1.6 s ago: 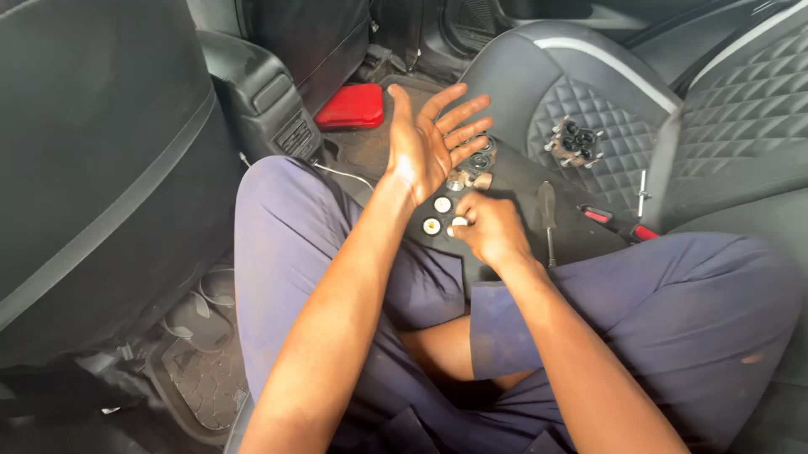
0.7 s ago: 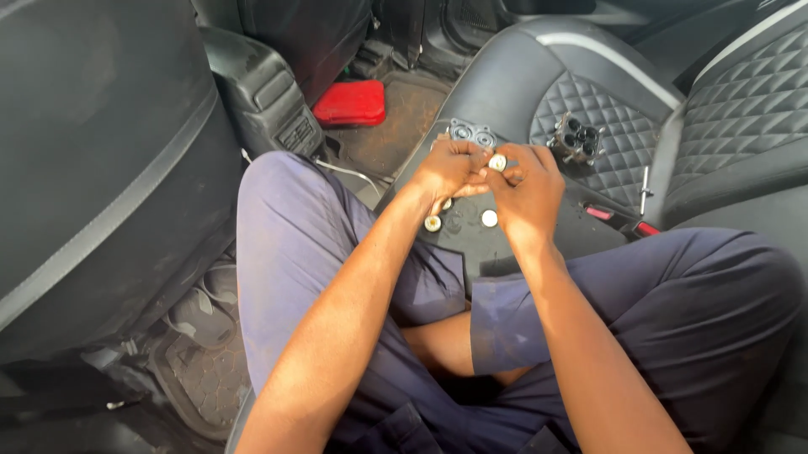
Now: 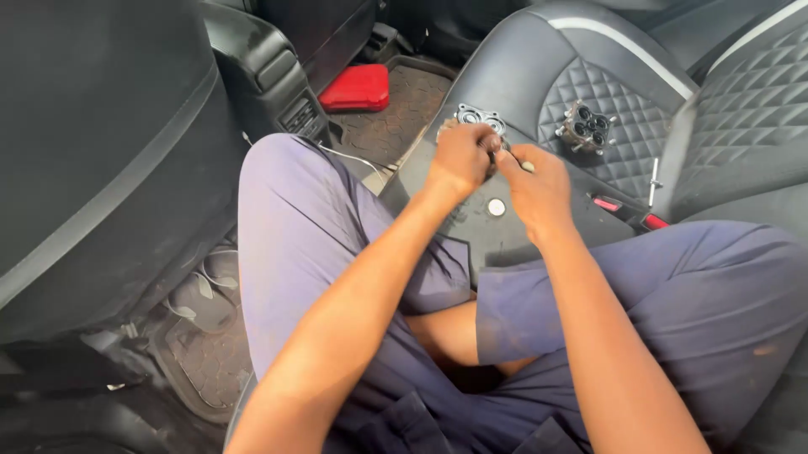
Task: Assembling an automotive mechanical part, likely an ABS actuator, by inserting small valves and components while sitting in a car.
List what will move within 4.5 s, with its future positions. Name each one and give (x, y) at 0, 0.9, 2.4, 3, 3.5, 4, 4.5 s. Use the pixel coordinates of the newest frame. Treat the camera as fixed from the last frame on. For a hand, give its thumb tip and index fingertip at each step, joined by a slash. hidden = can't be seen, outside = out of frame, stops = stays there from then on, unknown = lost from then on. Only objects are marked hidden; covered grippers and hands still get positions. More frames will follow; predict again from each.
small white-capped valve: (526, 166) hidden hidden hidden hidden hidden (466, 224)
black rubber O-ring: (502, 145) (513, 147) (505, 164) (505, 167) (497, 151) (417, 124) (484, 95)
left hand: (492, 140)/(495, 153) (503, 148)/(498, 157) (497, 164)/(491, 169) (493, 169)/(497, 164) (490, 131)/(493, 144) (392, 95)/(417, 120) (430, 71)/(470, 108)
right hand: (500, 153)/(500, 160) (511, 156)/(509, 166) (507, 175)/(514, 170) (507, 175)/(516, 174) (505, 164)/(500, 155) (473, 210)/(438, 164) (465, 185)/(451, 204)

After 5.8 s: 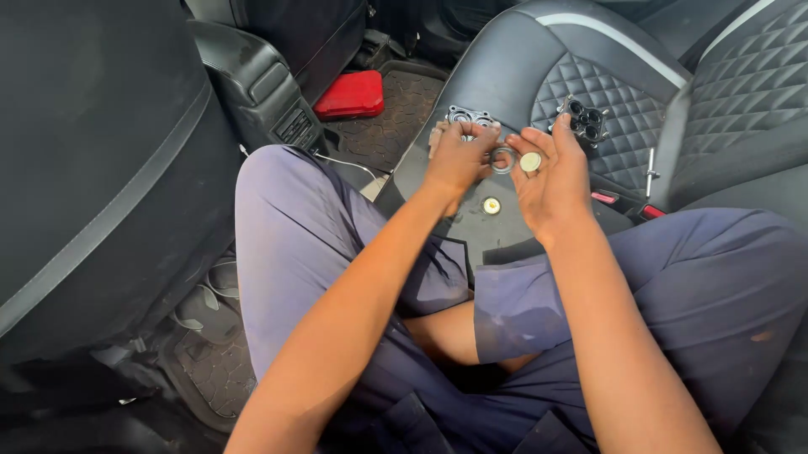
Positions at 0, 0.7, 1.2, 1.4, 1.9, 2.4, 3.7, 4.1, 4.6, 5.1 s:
small white-capped valve: (530, 161) (505, 161) (485, 150) (488, 150) (488, 143) (490, 151) (479, 207) (481, 206) (469, 213) (469, 213)
small white-capped valve: hidden hidden hidden hidden hidden hidden (459, 184) (459, 184) (470, 178) (483, 171)
left hand: (493, 126)/(488, 140) (482, 120)/(517, 139) (488, 112)/(491, 121) (494, 121)/(509, 125) (485, 132)/(492, 116) (489, 132)/(500, 122) (447, 153)/(433, 147) (450, 181)/(447, 163) (454, 190)/(450, 168) (486, 162)/(477, 157)
right hand: (571, 116)/(522, 130) (546, 130)/(512, 126) (511, 126)/(488, 126) (521, 123)/(495, 114) (505, 135)/(488, 128) (496, 152)/(495, 136) (477, 218)/(483, 202) (481, 217)/(478, 192) (494, 194)/(502, 172) (482, 189)/(483, 159)

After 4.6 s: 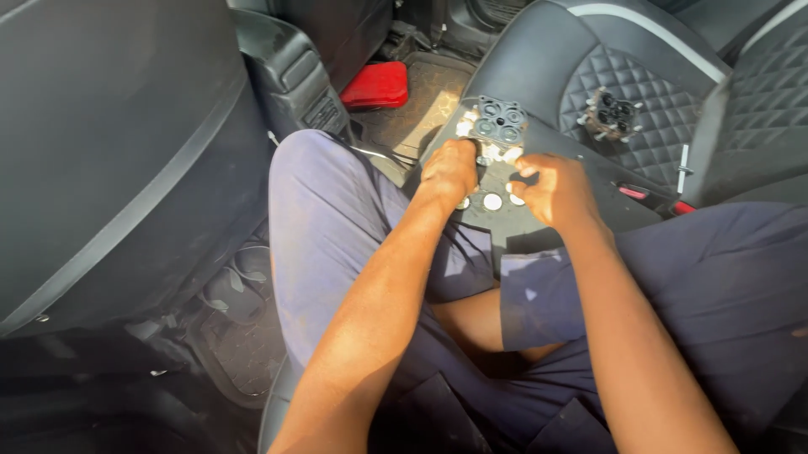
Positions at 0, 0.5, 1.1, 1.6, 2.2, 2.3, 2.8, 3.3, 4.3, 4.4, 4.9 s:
small white-capped valve: (487, 170) (501, 163) (543, 142) (537, 154) (530, 168) (531, 164) (539, 157) (549, 149) (519, 167) (515, 172) hidden
black rubber O-ring: hidden hidden (492, 150) (503, 136) (511, 139) (513, 139) (520, 141) (518, 137) hidden hidden (441, 81)
left hand: (470, 182)/(466, 160) (504, 154)/(495, 149) (489, 143)/(490, 138) (502, 134)/(503, 129) (496, 150)/(503, 144) (494, 155)/(502, 148) (511, 141)/(504, 149) (505, 143)/(503, 145) (453, 164)/(454, 156) (464, 150)/(465, 150) (437, 85)/(461, 79)
right hand: (511, 186)/(520, 165) (499, 180)/(503, 150) (526, 148)/(532, 137) (502, 148)/(504, 164) (509, 162)/(511, 155) (511, 157)/(512, 152) (521, 146)/(516, 150) (524, 140)/(529, 136) (489, 167)/(484, 152) (481, 172)/(477, 158) (457, 203)/(463, 132)

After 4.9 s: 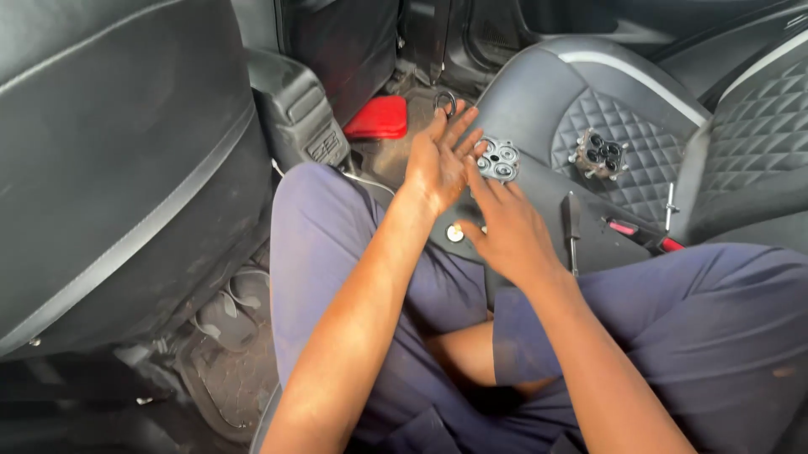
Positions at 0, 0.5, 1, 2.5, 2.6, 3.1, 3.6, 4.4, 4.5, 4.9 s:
small white-capped valve: hidden hidden hidden (520, 169) (516, 166) (506, 193) (481, 199) (468, 210) stops
black rubber O-ring: (444, 103) (421, 105) (489, 104) hidden hidden hidden hidden hidden hidden hidden
left hand: (440, 107)/(463, 101) (414, 100)/(439, 95) (478, 93)/(496, 111) (506, 165)/(514, 168) (505, 161)/(516, 158) (495, 196)/(509, 190) (472, 195)/(481, 190) (462, 236)/(445, 210) (458, 241)/(445, 217) (473, 237)/(453, 236)
right hand: (460, 222)/(466, 153) (472, 221)/(457, 161) (488, 177)/(474, 190) (513, 168)/(519, 154) (515, 171)/(521, 156) (506, 201)/(513, 191) (514, 190)/(513, 186) (511, 189)/(518, 181) (508, 188)/(518, 179) (499, 202)/(503, 193)

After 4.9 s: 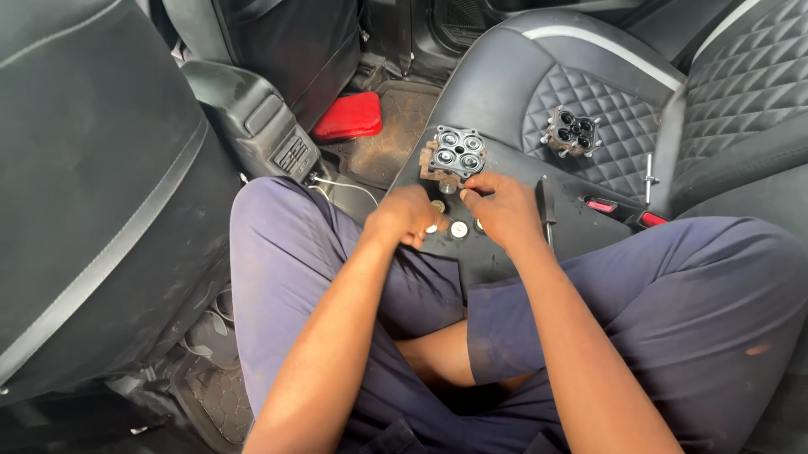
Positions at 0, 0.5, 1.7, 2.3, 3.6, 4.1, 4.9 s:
black rubber O-ring: hidden hidden (477, 150) (472, 161) hidden (473, 168) hidden
left hand: (443, 229)/(424, 231) (459, 196)/(459, 188) (469, 149)/(468, 160) (462, 167)/(461, 167) (461, 162)/(462, 167) (467, 176)/(466, 161) (478, 167)/(482, 163)
right hand: (463, 192)/(467, 183) (462, 179)/(454, 187) (469, 164)/(467, 164) (473, 169)/(470, 178) (472, 169)/(472, 173) (472, 177)/(471, 180) (475, 175)/(473, 183)

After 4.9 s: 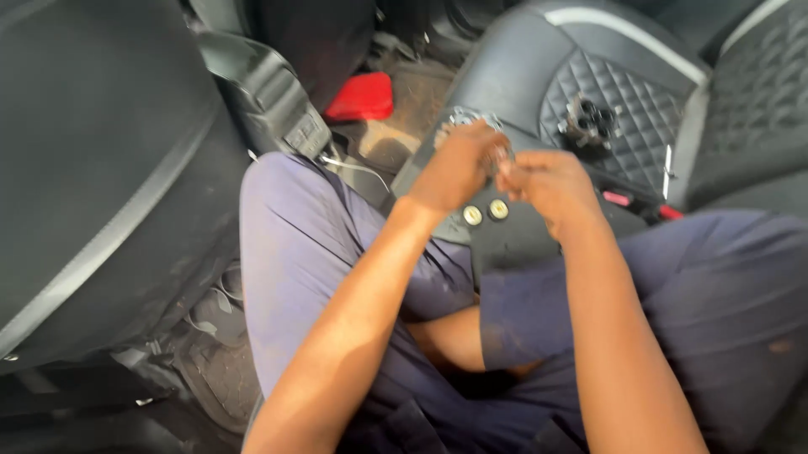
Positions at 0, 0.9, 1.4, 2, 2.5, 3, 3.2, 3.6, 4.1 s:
small white-capped valve: hidden (476, 150) (481, 141) (481, 146) (466, 147) (456, 139) (454, 139) hidden hidden
black rubber O-ring: hidden (517, 156) (518, 133) (517, 143) (500, 145) (493, 139) (489, 136) (486, 133) (480, 146)
left hand: (500, 154)/(505, 150) (499, 145)/(502, 140) (506, 136)/(510, 133) (507, 144)/(506, 142) (493, 144)/(490, 144) (484, 133)/(480, 141) (481, 129)/(489, 138) (477, 129)/(479, 130) (475, 141)/(479, 143)
right hand: (497, 162)/(493, 171) (500, 153)/(503, 143) (517, 141)/(520, 130) (511, 145)/(523, 134) (501, 148)/(527, 135) (495, 154)/(500, 137) (491, 151)/(507, 122) (484, 162)/(496, 133) (473, 168)/(491, 123)

